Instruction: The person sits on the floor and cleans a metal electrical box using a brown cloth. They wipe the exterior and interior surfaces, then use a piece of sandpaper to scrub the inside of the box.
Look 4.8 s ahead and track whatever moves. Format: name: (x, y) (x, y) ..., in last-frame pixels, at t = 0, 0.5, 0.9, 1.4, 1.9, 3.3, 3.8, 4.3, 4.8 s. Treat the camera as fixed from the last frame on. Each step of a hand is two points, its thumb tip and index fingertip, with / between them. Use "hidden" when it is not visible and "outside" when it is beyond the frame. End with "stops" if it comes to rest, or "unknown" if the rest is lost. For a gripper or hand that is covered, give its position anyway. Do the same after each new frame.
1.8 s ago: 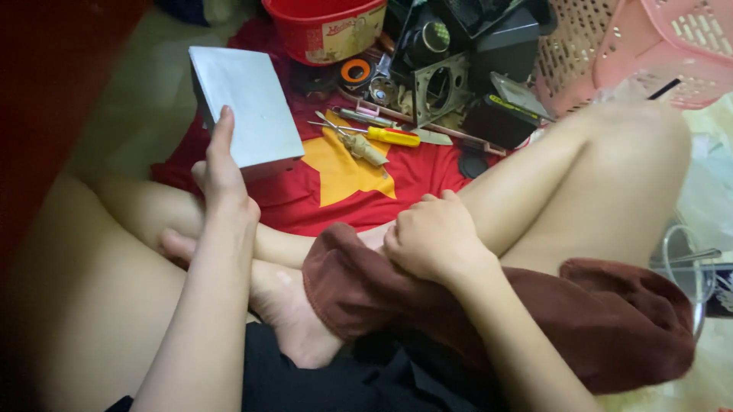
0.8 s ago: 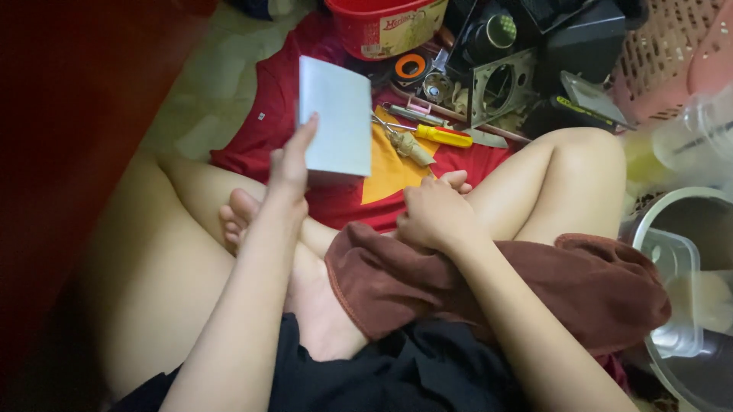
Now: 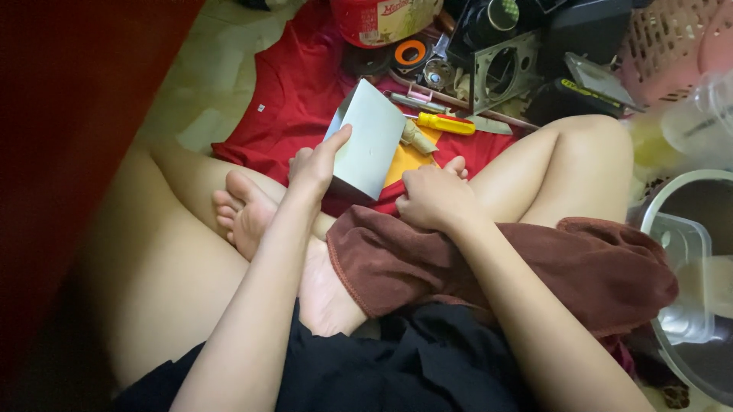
brown cloth: (498, 269) (498, 269) (498, 269) (498, 269) (506, 281) outside (483, 319) stops
left hand: (354, 127)/(315, 152) (355, 130)/(315, 154) (353, 132)/(318, 155) (352, 157)/(314, 147) (357, 231)/(307, 193) (382, 245)/(378, 242) (332, 203)/(330, 204) (350, 178)/(323, 145) (360, 172)/(372, 177)
right hand: (406, 199)/(415, 197) (404, 202)/(415, 200) (404, 202)/(416, 199) (403, 205)/(415, 203) (410, 264)/(410, 228) (366, 331)/(382, 308) (404, 249)/(419, 248) (389, 247)/(397, 249) (367, 255)/(389, 244)

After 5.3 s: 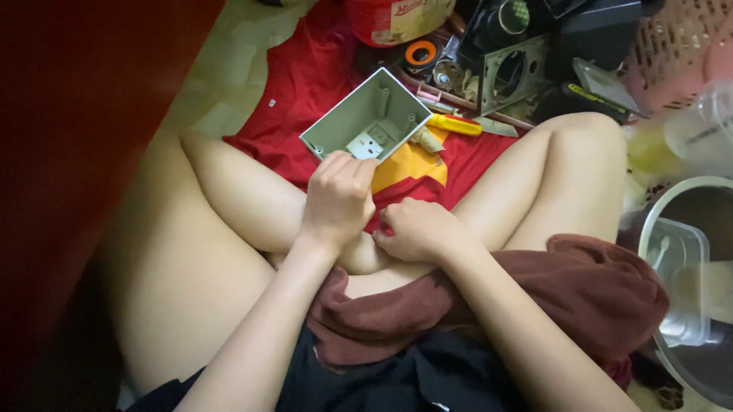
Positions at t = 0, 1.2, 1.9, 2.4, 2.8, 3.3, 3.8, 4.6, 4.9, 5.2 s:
gray electrical box: (366, 124) (336, 100) (332, 107) (333, 106) (329, 107) (331, 106) (322, 105) (328, 107) stops
red plastic tub: (400, 17) (400, 17) (400, 17) outside outside outside stops
small dark sandpaper piece: hidden hidden hidden hidden hidden hidden hidden (665, 130) (685, 107) (671, 104)
left hand: (360, 171)/(376, 163) (343, 153)/(342, 143) (347, 157)/(346, 145) (345, 157)/(346, 146) (344, 154)/(344, 143) (345, 157)/(344, 144) (353, 149)/(338, 118) (350, 151)/(339, 122) stops
right hand: (379, 238)/(393, 234) (375, 234)/(384, 228) (452, 135)/(464, 116) (392, 70)/outside (398, 93)/(376, 42) (434, 54)/outside (586, 172)/(581, 175) (633, 147)/(651, 133) (668, 126)/(713, 116) (680, 116)/(667, 124)

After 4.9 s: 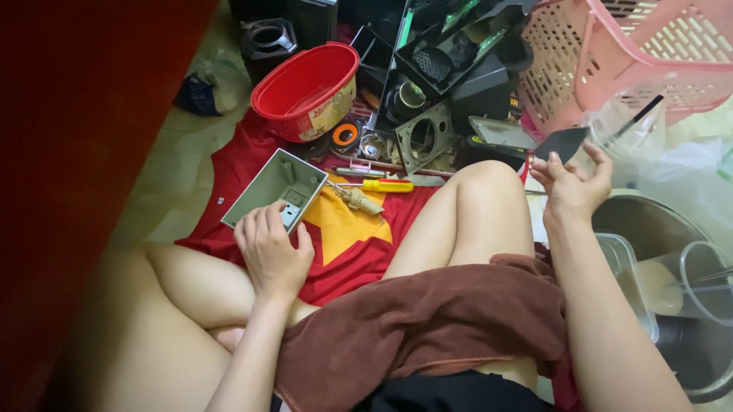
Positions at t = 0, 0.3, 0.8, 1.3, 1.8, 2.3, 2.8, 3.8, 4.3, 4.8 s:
brown cloth: (424, 324) (424, 324) (424, 324) (424, 324) (424, 324) (424, 324) (424, 324) (436, 318) (434, 313) (426, 310)
small dark sandpaper piece: (561, 144) (554, 141) (528, 133) (509, 134) (506, 136) (506, 136) hidden hidden hidden hidden
gray square speaker frame: (425, 137) (425, 137) (425, 137) (425, 137) (425, 137) (427, 112) stops
left hand: (298, 228)/(284, 206) (300, 230)/(282, 206) (299, 231)/(280, 206) (296, 229)/(276, 207) (299, 232)/(278, 207) (295, 228)/(276, 207) (298, 229)/(279, 211) (395, 274)/(392, 258) (384, 261)/(371, 257) (383, 261)/(372, 256)
right hand: (555, 159)/(586, 147) (565, 149)/(558, 156) (547, 130)/(543, 139) (532, 131)/(524, 129) (391, 170)/(430, 173) (418, 123)/(431, 158) (400, 176)/(410, 156) (409, 264)/(395, 254) (427, 161)/(446, 156) (442, 161)/(458, 151)

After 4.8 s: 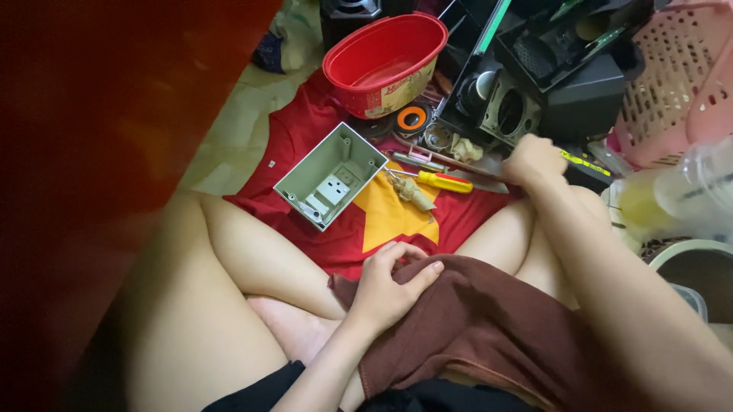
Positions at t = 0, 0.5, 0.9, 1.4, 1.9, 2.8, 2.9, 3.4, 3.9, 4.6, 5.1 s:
gray electrical box: (331, 176) (331, 176) (331, 176) (331, 176) (331, 176) (331, 176) (331, 176) (331, 176) (335, 167) (380, 203) (384, 202)
brown cloth: (475, 326) (489, 350) (489, 350) (489, 350) (486, 336) (525, 364) (527, 365) (507, 342) (483, 343) stops
small dark sandpaper piece: hidden (456, 200) (423, 213) (414, 265) (474, 213) (405, 306) (403, 302) (457, 197) (416, 214) hidden hidden
left hand: (442, 266)/(428, 258) (473, 221)/(461, 219) (427, 215)/(422, 215) (402, 261)/(401, 261) (412, 297)/(408, 281) (418, 272)/(401, 280) (417, 272)/(402, 277) (400, 271)/(395, 245) (342, 221)/(283, 157) (356, 250)/(345, 180) (357, 250)/(343, 179)
right hand: (507, 168)/(526, 160) (472, 208)/(487, 239) (491, 198)/(451, 215) (427, 264)/(427, 259) (490, 201)/(489, 199) (416, 286)/(414, 282) (417, 286)/(414, 280) (481, 196)/(493, 199) (435, 212)/(434, 196) (383, 217)/(376, 214) (374, 242)/(369, 232)

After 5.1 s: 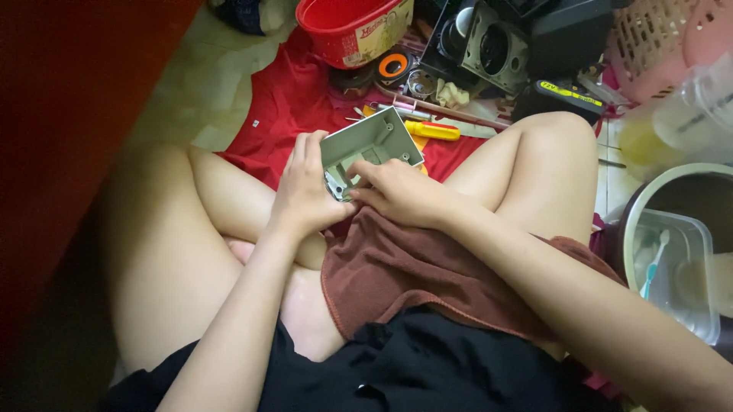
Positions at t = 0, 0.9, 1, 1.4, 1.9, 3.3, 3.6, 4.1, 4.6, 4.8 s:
gray electrical box: (369, 153) (356, 160) (355, 160) (353, 152) (357, 153) (356, 153) (356, 154) (351, 151) (361, 153) (359, 157)
brown cloth: (458, 275) (458, 275) (458, 275) (458, 275) (484, 257) (485, 263) (483, 260) (468, 273) stops
left hand: (349, 207)/(330, 136) (362, 212)/(353, 155) (363, 213)/(354, 158) (363, 189)/(366, 183) (365, 190)/(366, 183) (365, 188)/(365, 184) (364, 188)/(365, 184) (357, 188)/(359, 165) (356, 215)/(341, 133) (349, 223)/(353, 147)
right hand: (360, 193)/(356, 185) (371, 198)/(360, 170) (374, 197)/(366, 171) (383, 225)/(382, 183) (435, 222)/(415, 207) (414, 232)/(459, 205) (419, 234)/(427, 227) (402, 281)/(362, 228) (359, 208)/(360, 188) (362, 189)/(364, 187)

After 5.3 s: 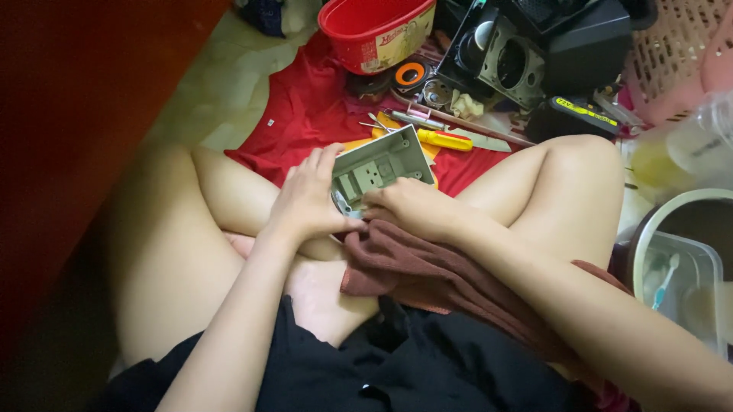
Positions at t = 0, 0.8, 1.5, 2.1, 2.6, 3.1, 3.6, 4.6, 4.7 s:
gray electrical box: (378, 172) (385, 171) (377, 161) (374, 155) (371, 179) stops
small dark sandpaper piece: hidden (365, 207) (593, 93) (639, 102) hidden hidden hidden hidden hidden
large torn sandpaper sheet: hidden hidden outside outside outside outside (420, 5) (413, 63) (438, 86)
left hand: (363, 233)/(343, 147) (366, 228)/(348, 151) (371, 210)/(336, 143) (356, 167)/(333, 142) (380, 106)/(358, 96) (418, 92)/(402, 74) (420, 107)/(397, 65) (368, 91)/(363, 82) (384, 93)/(382, 84)
right hand: (372, 216)/(380, 214) (378, 206)/(357, 202) (629, 83)/(619, 83) (669, 98)/(665, 98) (647, 3)/outside outside (419, 102)/(408, 76) (622, 47)/(551, 56) (606, 30)/(597, 6)

